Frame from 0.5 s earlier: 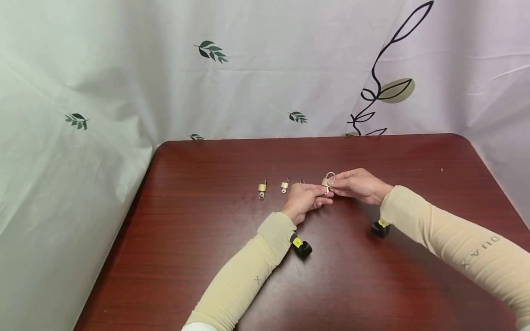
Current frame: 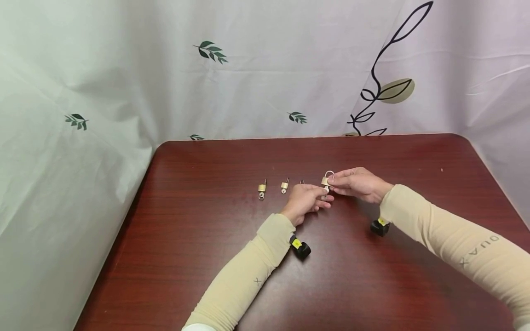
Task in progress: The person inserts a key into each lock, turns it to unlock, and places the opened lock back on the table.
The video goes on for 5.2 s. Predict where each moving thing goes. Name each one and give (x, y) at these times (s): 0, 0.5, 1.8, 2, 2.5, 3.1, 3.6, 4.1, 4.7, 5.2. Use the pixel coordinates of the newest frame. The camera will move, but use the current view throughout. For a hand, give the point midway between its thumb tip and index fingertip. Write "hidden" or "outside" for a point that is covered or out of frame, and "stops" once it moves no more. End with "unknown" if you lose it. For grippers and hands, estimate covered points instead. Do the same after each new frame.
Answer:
left hand: (328, 193) (328, 194) (330, 193) (329, 194) (328, 194) (327, 194) (326, 193) (327, 194) (325, 200) (317, 198)

